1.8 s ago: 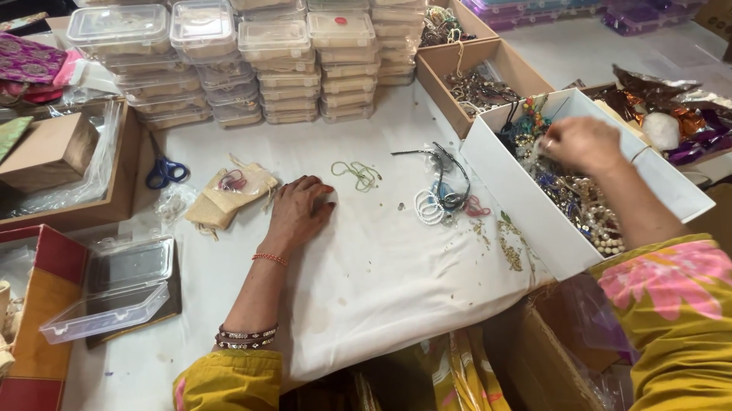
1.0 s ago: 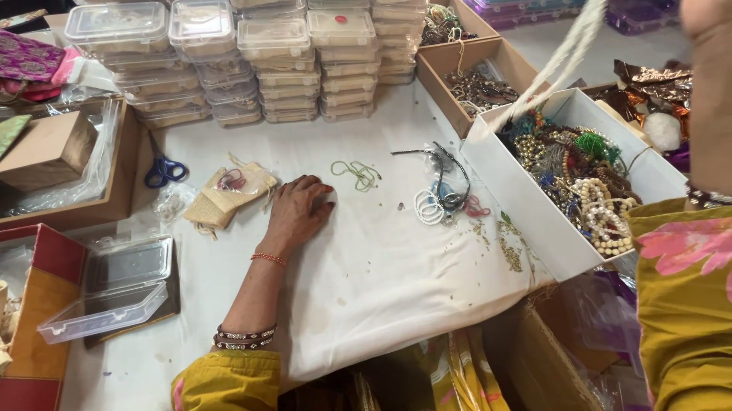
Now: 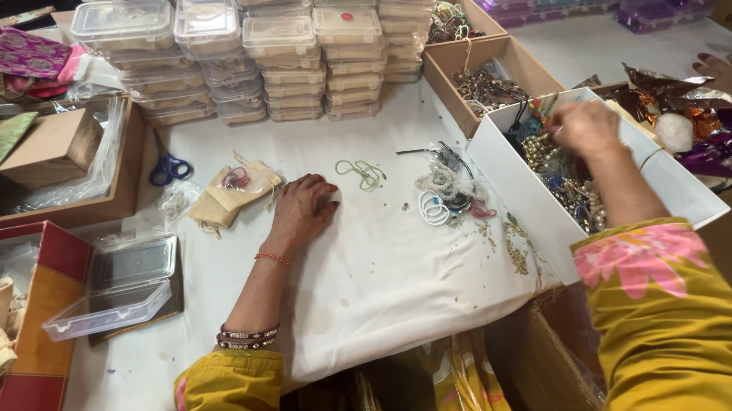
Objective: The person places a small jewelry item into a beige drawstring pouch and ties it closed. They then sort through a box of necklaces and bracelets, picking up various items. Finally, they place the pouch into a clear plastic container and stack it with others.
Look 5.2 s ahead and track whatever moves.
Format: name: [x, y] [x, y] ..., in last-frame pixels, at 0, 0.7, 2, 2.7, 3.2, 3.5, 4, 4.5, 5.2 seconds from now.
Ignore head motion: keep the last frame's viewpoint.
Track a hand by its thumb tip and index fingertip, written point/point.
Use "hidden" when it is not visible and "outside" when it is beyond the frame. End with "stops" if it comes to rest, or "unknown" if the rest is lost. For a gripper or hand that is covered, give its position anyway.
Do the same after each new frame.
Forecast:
blue-grey multi-strand necklace: hidden hidden [602, 55] [453, 164] stops
bunch of pearl and gold necklaces: hidden hidden [583, 148] [583, 148] [574, 155] [594, 132] [623, 152] hidden hidden
turquoise disc necklace: hidden [538, 131] [538, 131] [538, 131] [538, 131] [538, 131] [538, 131] [545, 133] [556, 121]
right hand: [553, 132]/[549, 127] [678, 63]/[676, 57] outside/[657, 7] [546, 103]/[547, 100] [556, 168]/[562, 141] [618, 120]/[621, 130] [549, 151]/[527, 131] [571, 126]/[570, 125] [581, 106]/[585, 111]

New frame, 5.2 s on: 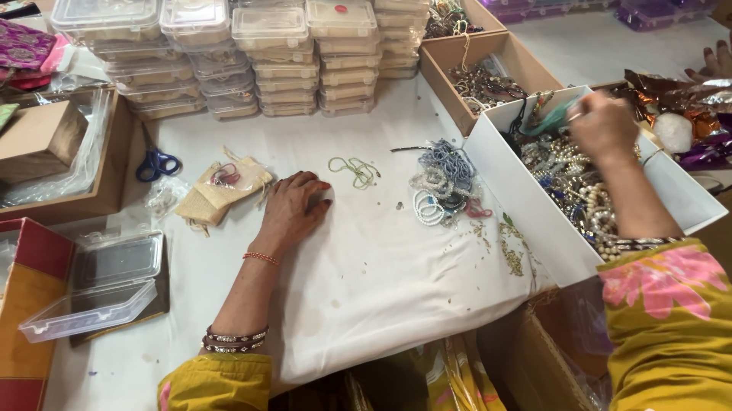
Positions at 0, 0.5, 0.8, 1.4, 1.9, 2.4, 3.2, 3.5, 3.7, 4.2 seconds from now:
turquoise disc necklace: [551, 120] [619, 96] [587, 115] [531, 154] [557, 115] hidden hidden [616, 141] stops
right hand: [576, 106]/[580, 111] [693, 68]/[678, 64] [639, 73]/[633, 70] [523, 172]/[524, 145] [579, 90]/[593, 89] unknown

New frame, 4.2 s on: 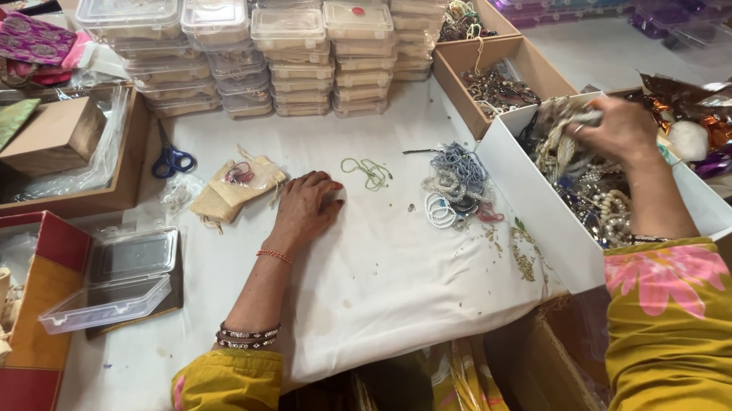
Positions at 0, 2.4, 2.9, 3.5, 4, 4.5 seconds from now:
chunky pink and grey bead necklace: [560, 137] hidden [458, 204] stops
tan rope necklace: hidden [541, 130] [541, 120] [560, 101] [567, 99] [539, 126]

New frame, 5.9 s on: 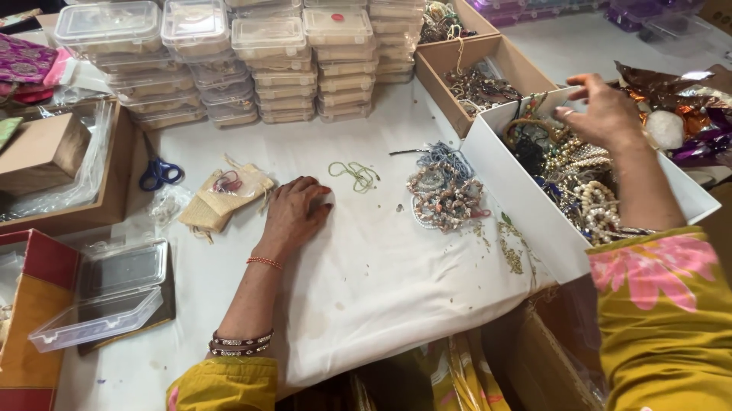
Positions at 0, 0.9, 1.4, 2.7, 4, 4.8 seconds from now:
white pearl strands: hidden hidden hidden [616, 140] [650, 160] [620, 225]
right hand: [560, 117]/[572, 87] [535, 134]/[534, 128] [611, 180]/[610, 155] [615, 152]/[649, 126] [684, 124]/[689, 107] [661, 100]/[655, 84]

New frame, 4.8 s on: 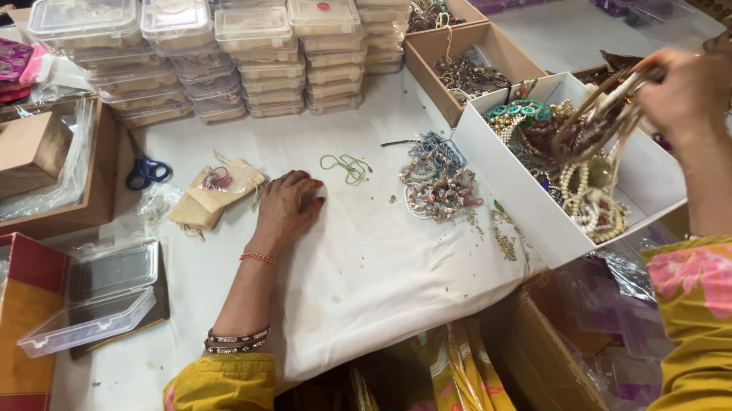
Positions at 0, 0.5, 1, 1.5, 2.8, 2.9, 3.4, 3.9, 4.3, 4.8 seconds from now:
bunch of brown and white bead strands: [597, 120] [602, 145] [601, 163] [617, 167] stops
dark metal jewelry with blue stone: hidden hidden hidden hidden hidden hidden [646, 71] [534, 139] stops
gold necklace with blue stones: hidden hidden hidden hidden hidden hidden hidden [577, 177] [607, 133] [666, 89]
right hand: [645, 88]/[639, 73] [617, 138]/[608, 126] [631, 186]/[606, 180] [549, 185]/[555, 175] [534, 201]/[525, 165] [541, 197]/[526, 167] [640, 76]/[650, 65] [579, 169]/[595, 163] [630, 110]/[630, 110] outside/[703, 64]

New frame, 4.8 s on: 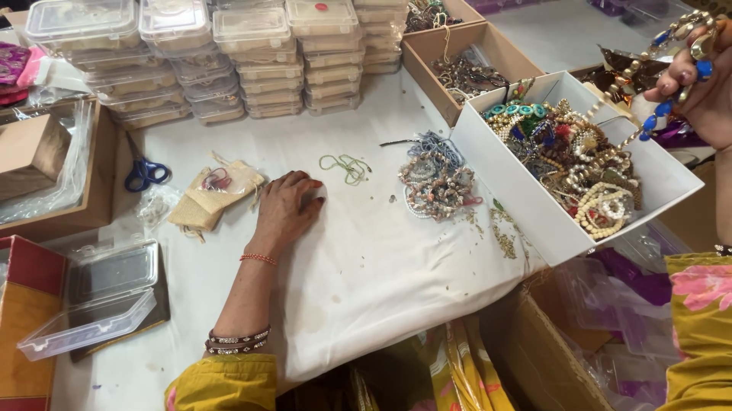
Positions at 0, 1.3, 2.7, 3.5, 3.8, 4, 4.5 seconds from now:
gold necklace with blue stones: [661, 86] [556, 151] stops
small clear packet with pink jewelry: [216, 179] [216, 179] [215, 179] [332, 181] [336, 174] [350, 166] hidden
beige drawstring pouch: [229, 186] [229, 186] [229, 186] [229, 186] [229, 186] [235, 178] [303, 153]
left hand: [319, 204]/[319, 188] [319, 203]/[318, 187] [271, 178]/[266, 165] [324, 177]/[320, 178] [266, 165]/[260, 155] [246, 186]/[224, 171] [273, 150]/[276, 144]
right hand: [731, 50]/[698, 61] [530, 186]/[514, 164] [335, 185]/[329, 168] [327, 190]/[329, 169] [333, 166]/[338, 164] [347, 157]/[354, 147] [331, 160]/[330, 142]

